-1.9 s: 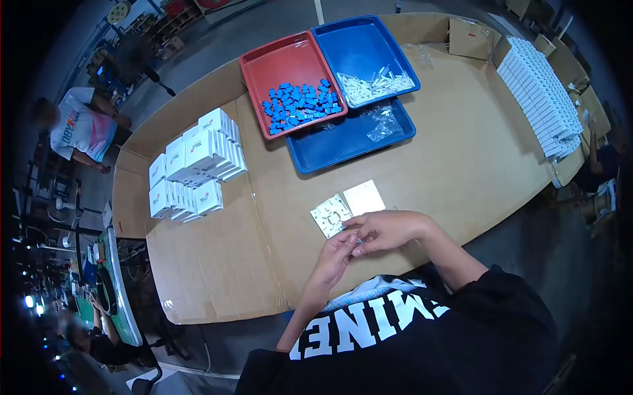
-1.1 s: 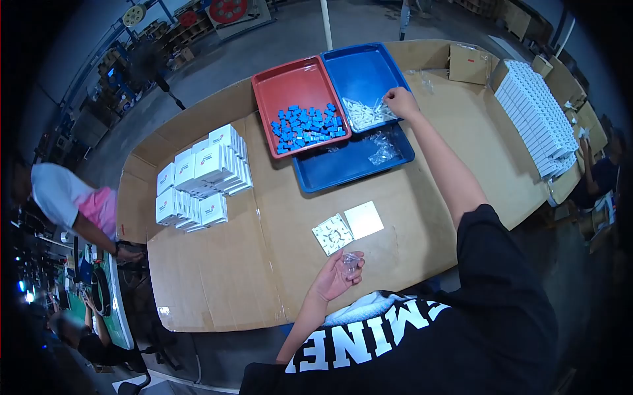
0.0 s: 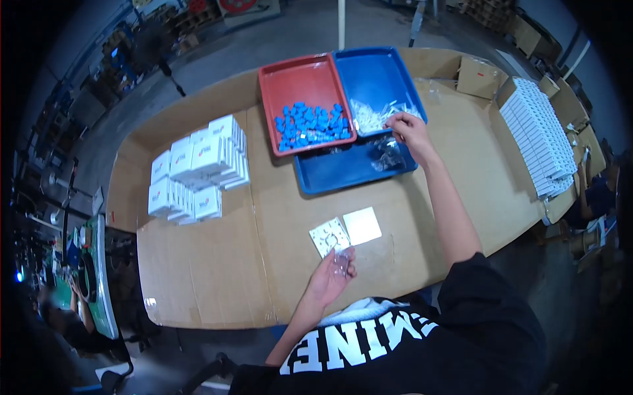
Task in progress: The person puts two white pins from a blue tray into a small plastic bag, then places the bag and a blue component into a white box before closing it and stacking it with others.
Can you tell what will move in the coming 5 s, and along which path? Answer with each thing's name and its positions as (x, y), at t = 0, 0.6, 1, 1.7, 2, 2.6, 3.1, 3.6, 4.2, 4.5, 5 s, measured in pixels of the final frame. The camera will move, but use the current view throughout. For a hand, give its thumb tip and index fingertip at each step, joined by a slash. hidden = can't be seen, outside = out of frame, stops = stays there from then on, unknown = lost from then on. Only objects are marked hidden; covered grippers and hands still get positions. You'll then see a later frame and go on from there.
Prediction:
small clear plastic bag: (341, 263) (335, 247) (335, 253) (337, 259) (336, 256) (336, 265) (341, 262) (341, 261) (333, 248) (340, 251) (344, 254)
small white pin: hidden hidden hidden hidden hidden hidden hidden hidden (346, 222) (349, 229) (343, 260)
left hand: (333, 252)/(355, 251) (321, 237)/(344, 233) (320, 239)/(343, 239) (326, 240)/(345, 240) (327, 243)/(344, 245) (326, 253)/(349, 257) (330, 251)/(353, 252) (331, 252)/(353, 251) (319, 238)/(341, 234) (325, 240)/(348, 237) (332, 244)/(351, 243)
right hand: (390, 121)/(388, 123) (352, 222)/(349, 218) (342, 235)/(341, 230) (331, 248)/(338, 255) (334, 249)/(342, 254) (405, 110)/(401, 106) (399, 109)/(398, 106) (396, 108)/(396, 106) (354, 215)/(349, 206) (356, 225)/(354, 220) (351, 245)/(347, 247)

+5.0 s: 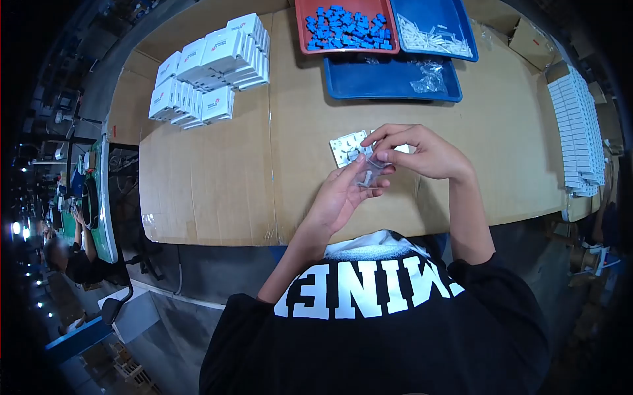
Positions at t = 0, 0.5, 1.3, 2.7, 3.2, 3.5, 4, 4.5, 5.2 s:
small clear plastic bag: (371, 170) (372, 178) (365, 183) (358, 170) (356, 174) (354, 173) (363, 176) (363, 177) (362, 187)
small white pin: (368, 178) (366, 184) (363, 192) (353, 184) (351, 186) (349, 185) hidden hidden hidden
small white pin: hidden hidden hidden (372, 153) (357, 160) (354, 166) hidden hidden hidden
left hand: (359, 155)/(380, 160) (361, 163)/(378, 163) (352, 166)/(379, 171) (344, 159)/(367, 157) (344, 162)/(365, 164) (343, 160)/(365, 162) (355, 162)/(374, 164) (353, 163)/(374, 166) (350, 173)/(374, 177)
right hand: (383, 160)/(377, 162) (372, 175)/(365, 175) (454, 47)/(449, 45) (378, 143)/(373, 136) (369, 164)/(368, 158) (367, 166)/(358, 162) (369, 170)/(367, 168) (366, 167)/(361, 171) (433, 62)/(434, 65)

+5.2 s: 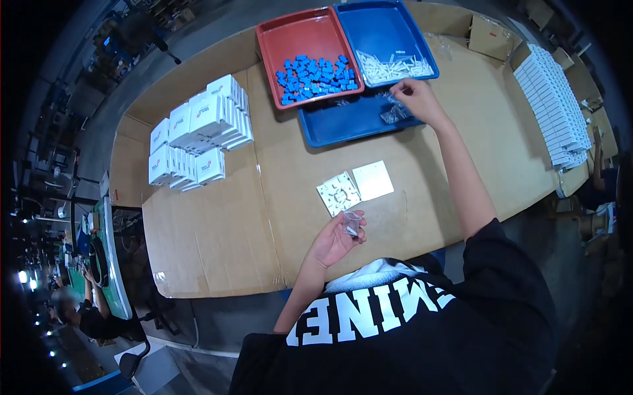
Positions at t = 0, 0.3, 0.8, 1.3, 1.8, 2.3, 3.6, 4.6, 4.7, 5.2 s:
small clear plastic bag: (351, 224) (352, 220) (349, 217) (350, 204) (351, 213) (349, 216) (343, 213) (344, 208) (341, 210) (330, 213)
small white pin: hidden hidden (392, 62) (356, 178) (346, 206) hidden hidden hidden hidden hidden
left hand: (338, 213)/(361, 213) (338, 210)/(361, 208) (335, 207)/(358, 204) (335, 195)/(357, 189) (339, 203)/(357, 201) (338, 201)/(357, 198) (332, 207)/(351, 201) (333, 203)/(349, 198) (331, 204)/(347, 200) (323, 202)/(342, 202)
right hand: (395, 92)/(397, 94) (390, 69)/(385, 62) (391, 60)/(396, 58) (363, 175)/(361, 170) (355, 205)/(351, 202) (348, 208)/(348, 212) (412, 70)/(411, 69) (354, 195)/(351, 192) (350, 198)/(347, 195) (342, 211)/(342, 210)

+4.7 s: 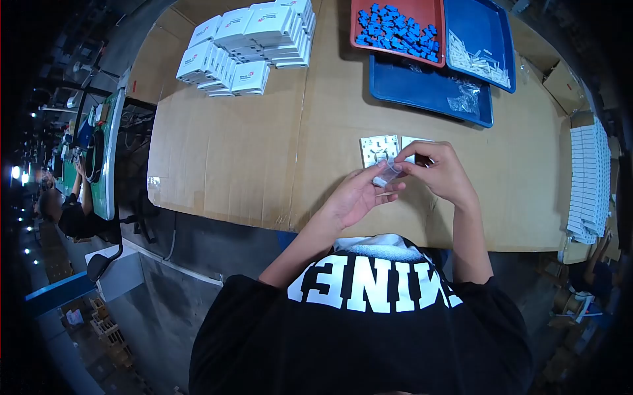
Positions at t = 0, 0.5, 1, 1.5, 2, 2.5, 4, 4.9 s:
small clear plastic bag: (388, 173) (375, 171) (389, 151) (384, 155) (382, 151) (389, 163) (388, 169) (393, 163)
left hand: (381, 162)/(396, 166) (372, 158)/(389, 165) (382, 156)/(383, 146) (369, 146)/(373, 142) (368, 146)/(370, 142) (381, 156)/(382, 149) (374, 154)/(385, 156) (376, 159)/(384, 160)
right hand: (404, 165)/(401, 160) (390, 175)/(390, 173) (399, 145)/(404, 129) (397, 151)/(394, 144) (395, 147)/(392, 143) (400, 155)/(396, 150) (406, 163)/(404, 163) (407, 173)/(401, 163)

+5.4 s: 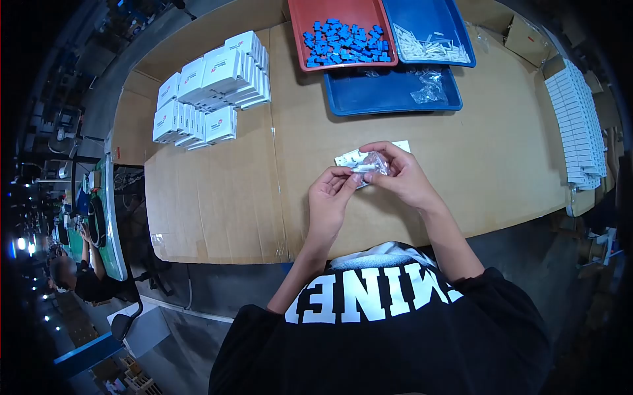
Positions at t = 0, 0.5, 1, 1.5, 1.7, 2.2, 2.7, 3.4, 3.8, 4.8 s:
small clear plastic bag: (370, 166) (362, 171) (358, 168) (360, 174) (360, 174) (358, 176) (365, 170) (361, 175) (361, 175) (371, 199)
left hand: (355, 178)/(354, 171) (349, 175)/(346, 169) (348, 173)/(349, 167) (347, 172)/(353, 168) (345, 173)/(352, 169) (343, 168)/(345, 160) (349, 174)/(351, 167) (348, 175)/(343, 165) (353, 178)/(353, 168) (356, 202)/(364, 192)
right hand: (368, 179)/(362, 152) (366, 170)/(362, 162) (370, 160)/(367, 158) (369, 166)/(367, 162) (372, 165)/(369, 161) (370, 168)/(367, 167) (372, 165)/(370, 155) (365, 174)/(362, 168) (367, 170)/(365, 167) (389, 191)/(380, 187)

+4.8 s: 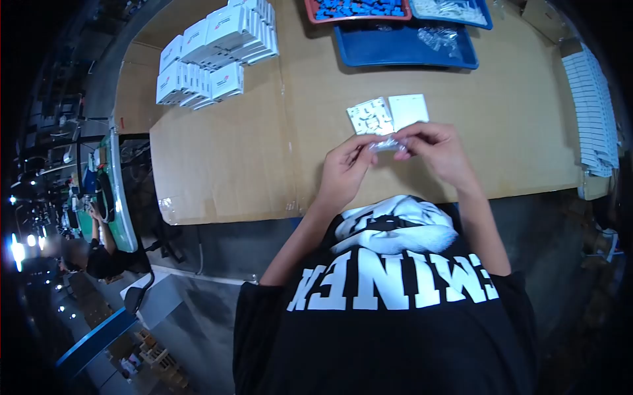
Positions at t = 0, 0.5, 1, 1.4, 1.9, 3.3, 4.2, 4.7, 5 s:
small clear plastic bag: (387, 146) (374, 129) (372, 124) (372, 122) (369, 124) stops
small blue component: hidden hidden hidden hidden hidden outside (380, 44) (376, 109) (354, 112)
left hand: (370, 150)/(378, 140) (366, 133)/(364, 122) (362, 133)/(361, 124) (366, 141)/(365, 129) (364, 144)/(362, 129) (366, 143)/(345, 102) stops
right hand: (405, 140)/(395, 136) (388, 130)/(381, 123) (390, 127)/(385, 119) (386, 124)/(385, 119) (384, 126)/(382, 125) outside (383, 54)/(381, 36) (381, 117)/(379, 101) (360, 118)/(358, 106)

